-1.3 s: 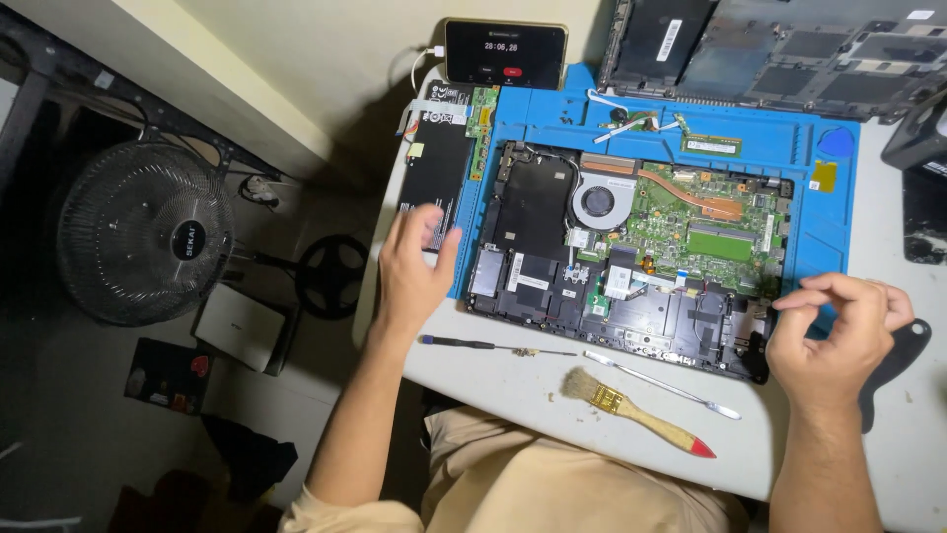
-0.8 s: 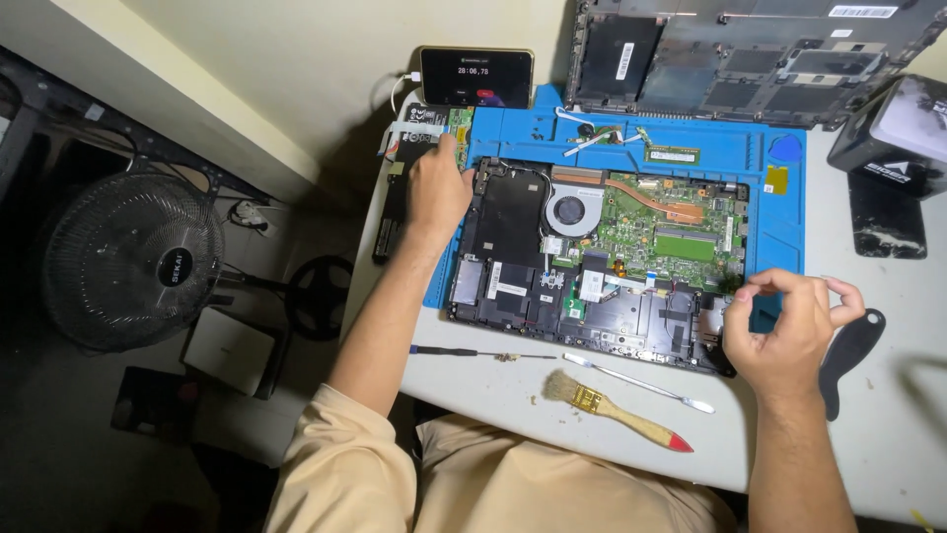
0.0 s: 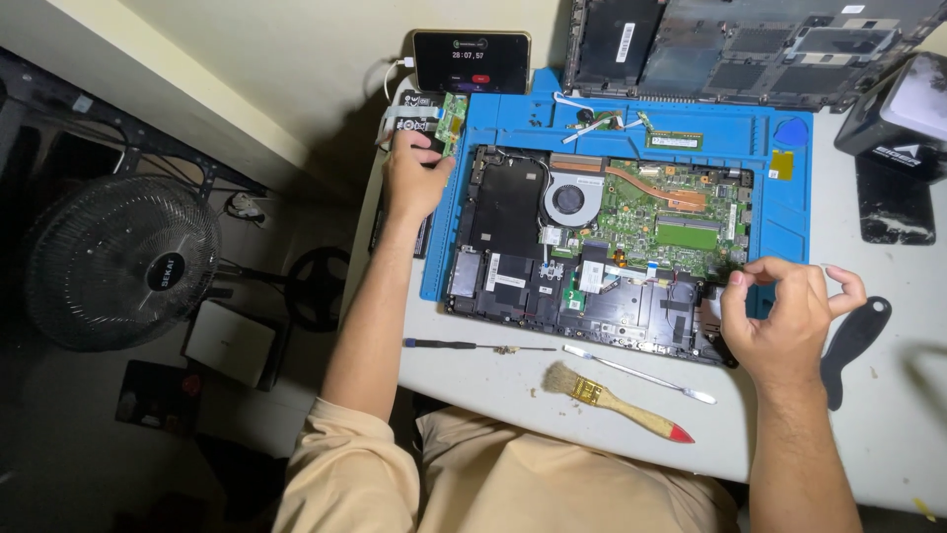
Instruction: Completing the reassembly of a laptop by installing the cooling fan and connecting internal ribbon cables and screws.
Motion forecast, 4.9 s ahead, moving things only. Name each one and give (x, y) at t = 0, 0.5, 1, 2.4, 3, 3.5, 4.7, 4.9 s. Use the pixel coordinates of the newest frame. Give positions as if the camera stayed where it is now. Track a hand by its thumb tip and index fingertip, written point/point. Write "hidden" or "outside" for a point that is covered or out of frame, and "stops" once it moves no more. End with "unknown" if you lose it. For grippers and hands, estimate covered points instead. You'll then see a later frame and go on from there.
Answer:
green circuit board with white ribbon cable: (448, 130) (397, 169) (437, 291) (558, 269) (474, 280) (471, 285) (468, 249) (456, 250)
left hand: (448, 163)/(426, 147) (376, 181)/(377, 176) (417, 245)/(427, 242) (474, 311)/(471, 286) (509, 354)/(470, 302) (487, 305)/(493, 290) (462, 271)/(466, 256) (456, 269)/(455, 260)
right hand: (747, 273)/(754, 271) (744, 272)/(749, 272) (708, 289)/(698, 316) (584, 260)/(582, 255) (510, 308)/(512, 307) (506, 319)/(500, 316) (675, 270)/(664, 287) (671, 264)/(643, 260)

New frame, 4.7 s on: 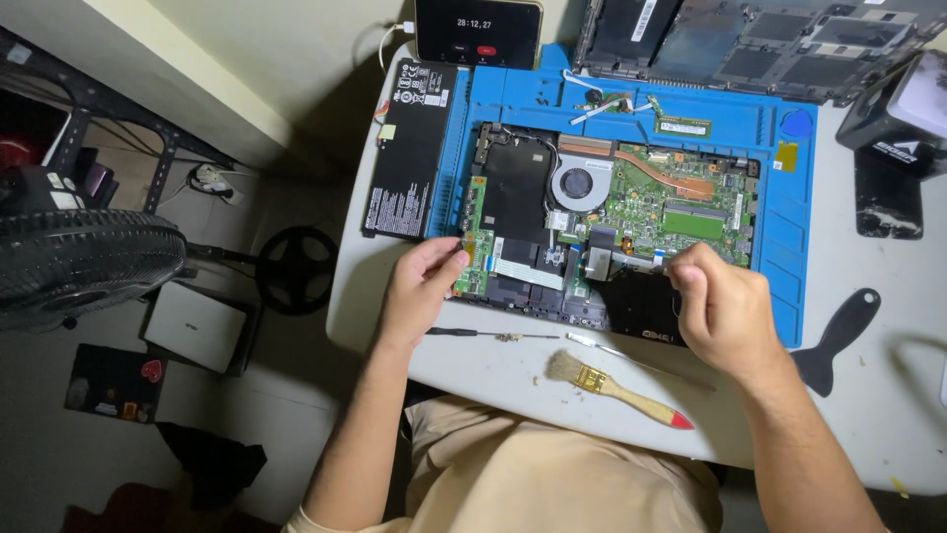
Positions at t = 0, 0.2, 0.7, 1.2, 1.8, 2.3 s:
left hand: (462, 261)/(464, 244) (455, 258)/(453, 248) (452, 255)/(447, 248) (456, 250)/(452, 241) (401, 261)/(403, 257) (420, 273)/(422, 271)
right hand: (688, 264)/(676, 282) (686, 258)/(661, 254) (532, 286)/(532, 258) (481, 288)/(483, 220) (475, 284)/(495, 234) (472, 288)/(488, 238)

